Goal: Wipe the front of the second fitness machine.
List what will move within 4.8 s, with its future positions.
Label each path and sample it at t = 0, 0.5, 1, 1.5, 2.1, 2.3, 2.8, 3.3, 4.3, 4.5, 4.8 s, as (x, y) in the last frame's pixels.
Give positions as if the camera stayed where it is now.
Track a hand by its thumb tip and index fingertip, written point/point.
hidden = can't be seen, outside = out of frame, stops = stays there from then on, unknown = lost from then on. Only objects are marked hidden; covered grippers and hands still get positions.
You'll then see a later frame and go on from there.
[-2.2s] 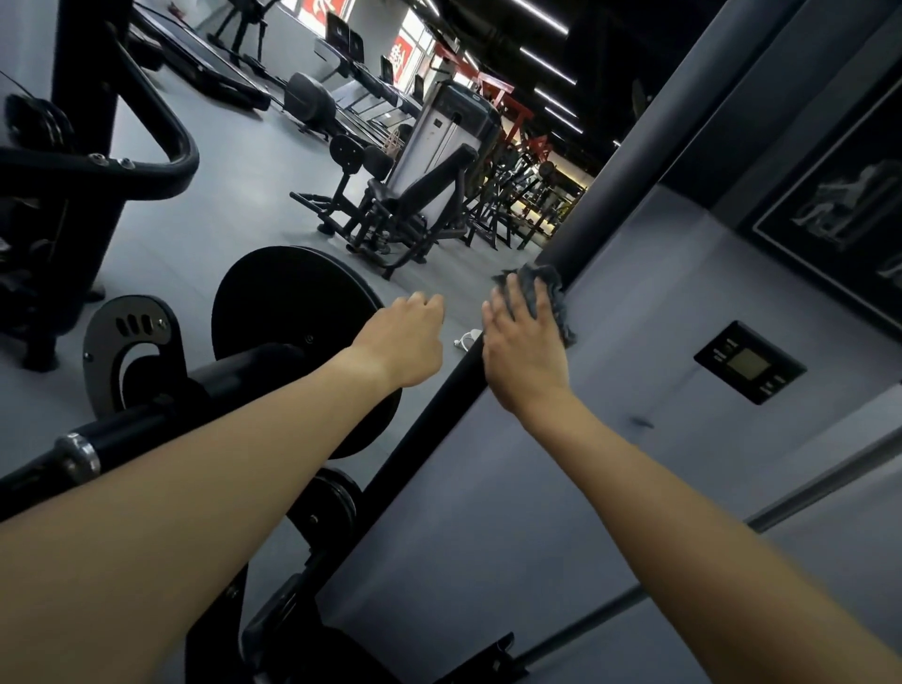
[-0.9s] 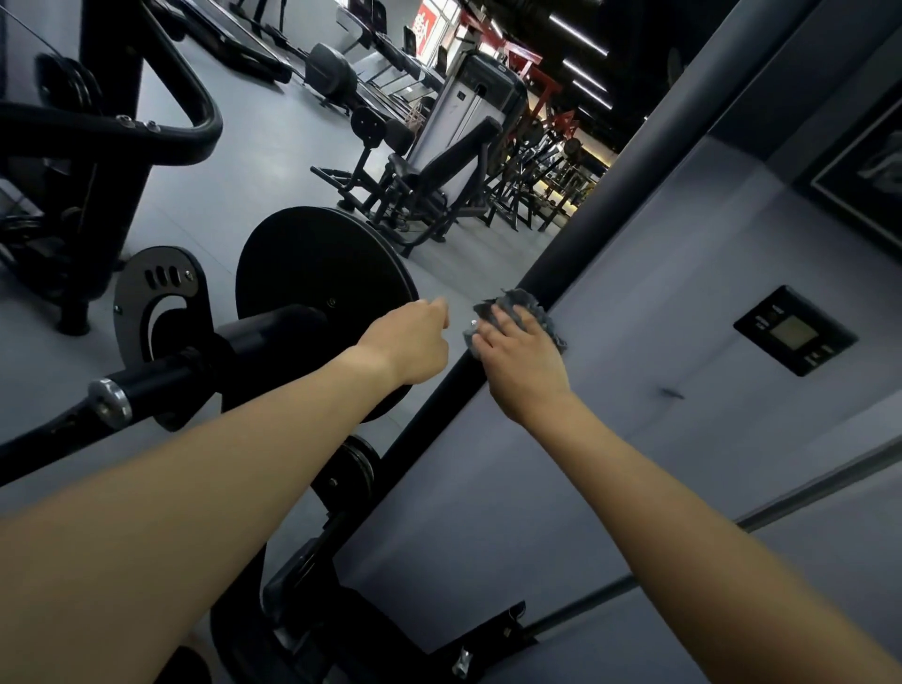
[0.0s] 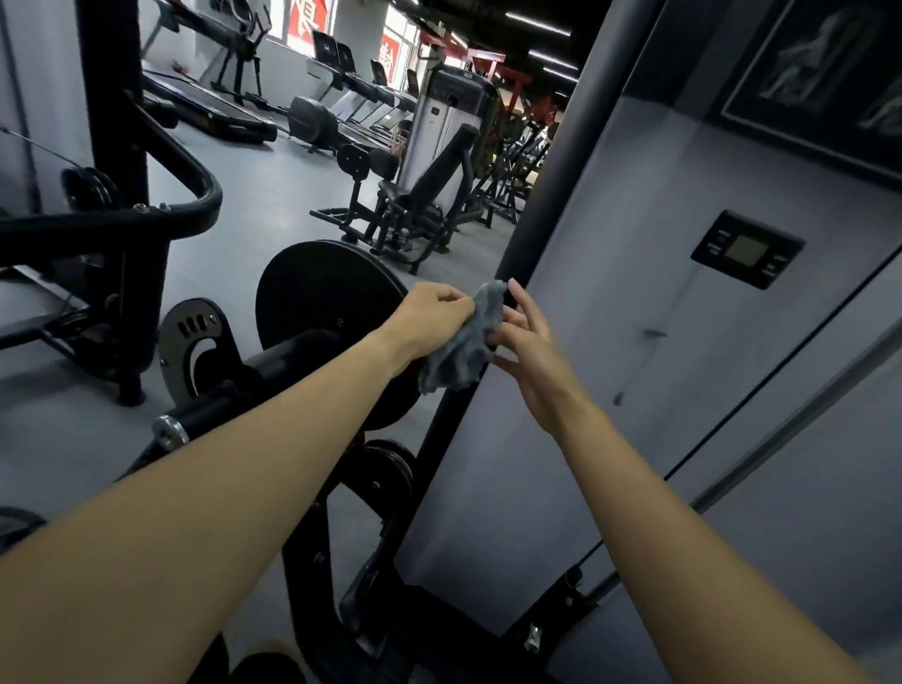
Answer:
gray cleaning cloth: (468, 343) (482, 361) (472, 363) (484, 325) (460, 342) (476, 314) (493, 322) (469, 368) (437, 438) (448, 408) (447, 407)
left hand: (469, 303)/(478, 318) (482, 313)/(477, 347) (483, 370)/(460, 308) (465, 321)/(467, 310) (453, 349)/(445, 338) (478, 325)/(450, 308) (493, 344)/(481, 296) (463, 381)/(468, 356) (438, 444)/(427, 434) (443, 417)/(446, 409) (450, 417)/(440, 402)
right hand: (489, 334)/(500, 287) (501, 330)/(500, 322) (485, 348)/(485, 334) (510, 335)/(493, 317) (490, 336)/(459, 332) (504, 337)/(494, 325) (512, 344)/(502, 330) (489, 406)/(473, 383) (459, 480)/(445, 452) (471, 456)/(455, 429) (469, 459)/(448, 437)

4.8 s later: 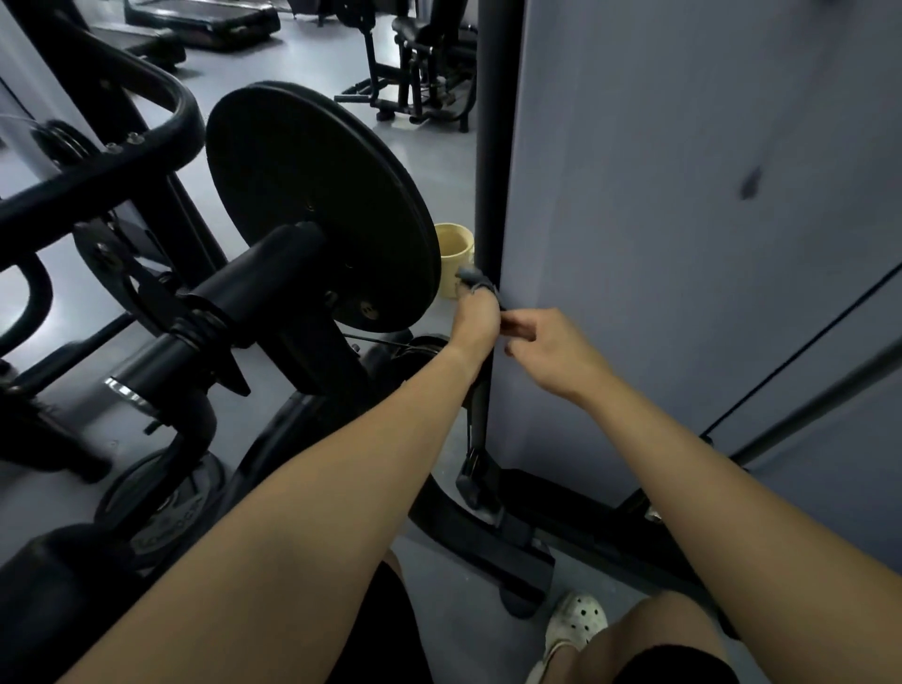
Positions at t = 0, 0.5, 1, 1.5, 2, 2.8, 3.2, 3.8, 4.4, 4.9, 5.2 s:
gray cleaning cloth: (478, 282) (499, 70) (500, 100) (485, 213) (478, 301) (493, 397) (482, 402) (474, 420) (483, 407) (483, 419) (484, 416)
left hand: (486, 293)/(475, 276) (495, 100)/(514, 63) (500, 129)/(498, 96) (493, 229)/(474, 191) (487, 312)/(485, 302) (491, 413)/(493, 405) (492, 410)/(500, 408) (478, 427)/(494, 431) (490, 417)/(512, 421) (484, 429)/(492, 427) (486, 420)/(500, 423)
right hand: (517, 344)/(483, 321) (540, 152)/(496, 121) (544, 201)/(507, 156) (519, 278)/(493, 257) (514, 356)/(490, 313) (514, 427)/(495, 419) (521, 450)/(491, 438) (493, 455)/(481, 433) (514, 447)/(485, 430) (516, 462)/(494, 430) (515, 459)/(494, 432)

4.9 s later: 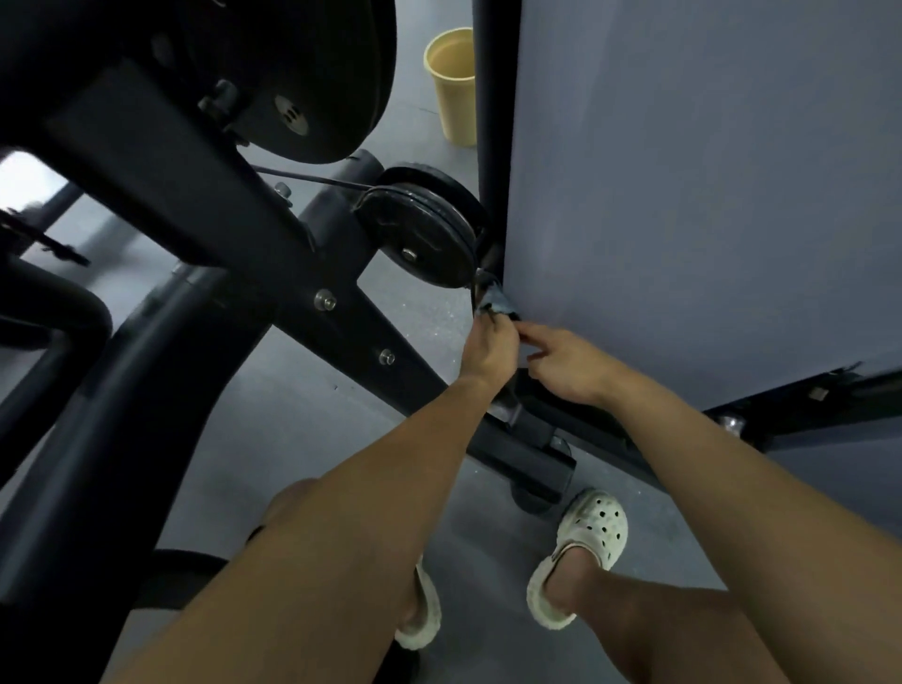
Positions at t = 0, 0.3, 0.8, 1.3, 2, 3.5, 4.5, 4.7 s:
gray cleaning cloth: (495, 303) (495, 299) (522, 255) hidden hidden hidden hidden hidden
left hand: (496, 317)/(509, 314) (498, 306)/(520, 309) (532, 271)/(521, 268) unknown
right hand: (538, 365)/(509, 320) (537, 362)/(510, 322) (560, 341)/(534, 319) unknown

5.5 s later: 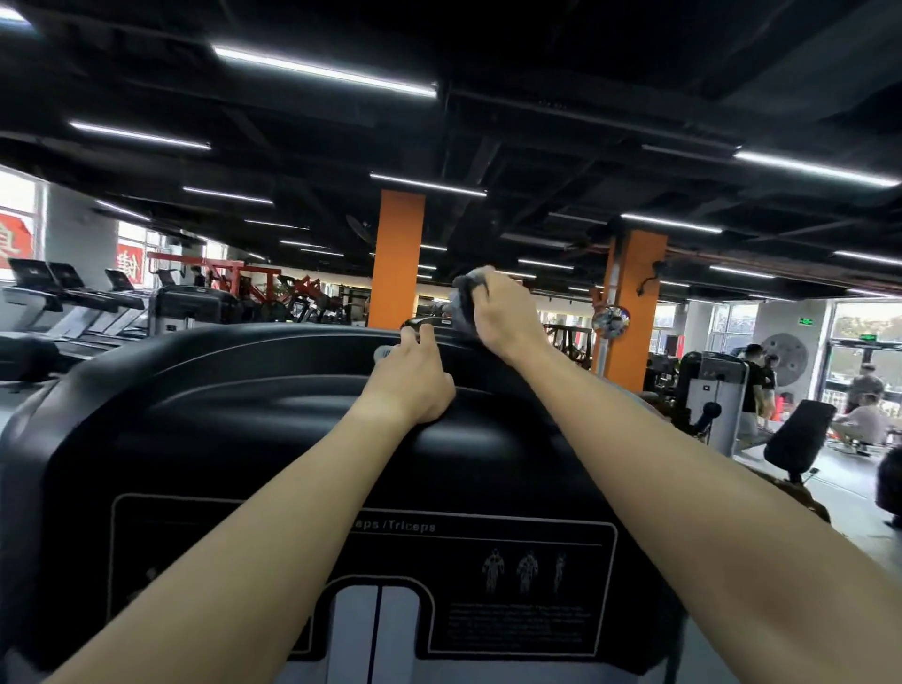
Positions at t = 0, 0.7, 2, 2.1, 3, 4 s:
gray cleaning cloth: (467, 302) (478, 352) (540, 363) (525, 364) (582, 372) (558, 372)
left hand: (441, 374)/(426, 340) (437, 381)/(427, 345) (491, 375)/(481, 354) (513, 382)/(501, 349) (511, 413)/(491, 391) (508, 407)/(494, 389)
right hand: (481, 284)/(466, 290) (475, 361)/(490, 341) (524, 395)/(515, 352) (516, 378)/(514, 342) (566, 414)/(530, 388) (530, 405)/(503, 393)

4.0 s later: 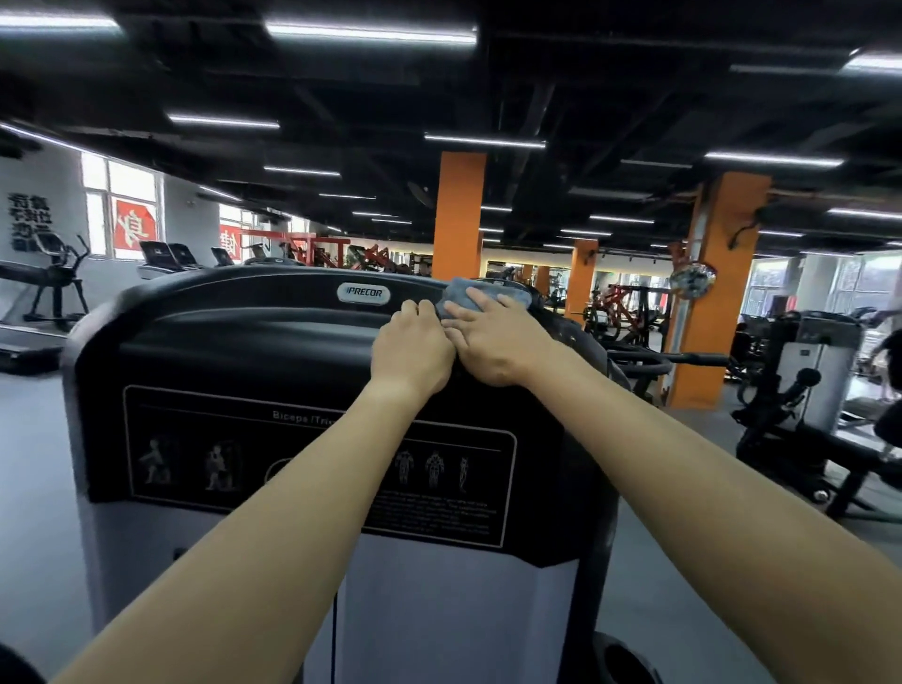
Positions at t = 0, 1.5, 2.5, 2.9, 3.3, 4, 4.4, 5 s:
gray cleaning cloth: (483, 298) (498, 304) (516, 311) (521, 316) (552, 332) (548, 323) (550, 322) (557, 327)
left hand: (433, 329)/(426, 315) (452, 341)/(461, 331) (467, 338)/(460, 346) (464, 344)/(461, 345) (466, 354)/(457, 348) (518, 354)/(489, 356) (522, 352)/(491, 356) (504, 348)/(488, 357)
right hand: (447, 326)/(437, 319) (506, 301)/(501, 286) (488, 322)/(481, 291) (489, 345)/(481, 321) (526, 360)/(522, 322) (554, 331)/(545, 305) (557, 331)/(545, 304) (552, 338)/(540, 310)

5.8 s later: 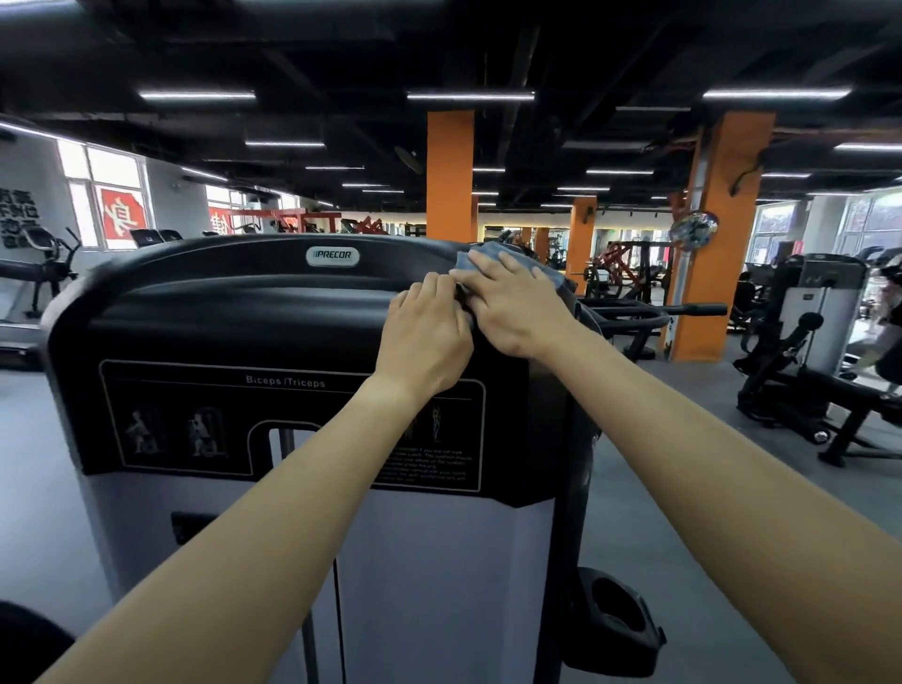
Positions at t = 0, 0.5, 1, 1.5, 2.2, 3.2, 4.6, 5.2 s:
gray cleaning cloth: (505, 268) (516, 271) (521, 269) (538, 268) (530, 311) (555, 289) (567, 302) (539, 336)
left hand: (450, 308)/(449, 305) (466, 306)/(458, 313) (465, 307)/(459, 315) (463, 306)/(458, 315) (463, 322)/(456, 314) (513, 308)/(504, 300) (507, 311)/(507, 304) (450, 322)/(455, 308)
right hand: (468, 289)/(453, 269) (527, 280)/(523, 257) (534, 273)/(525, 257) (547, 274)/(534, 279) (502, 362)/(488, 312) (562, 305)/(553, 279) (541, 328)/(528, 285) (502, 386)/(491, 339)

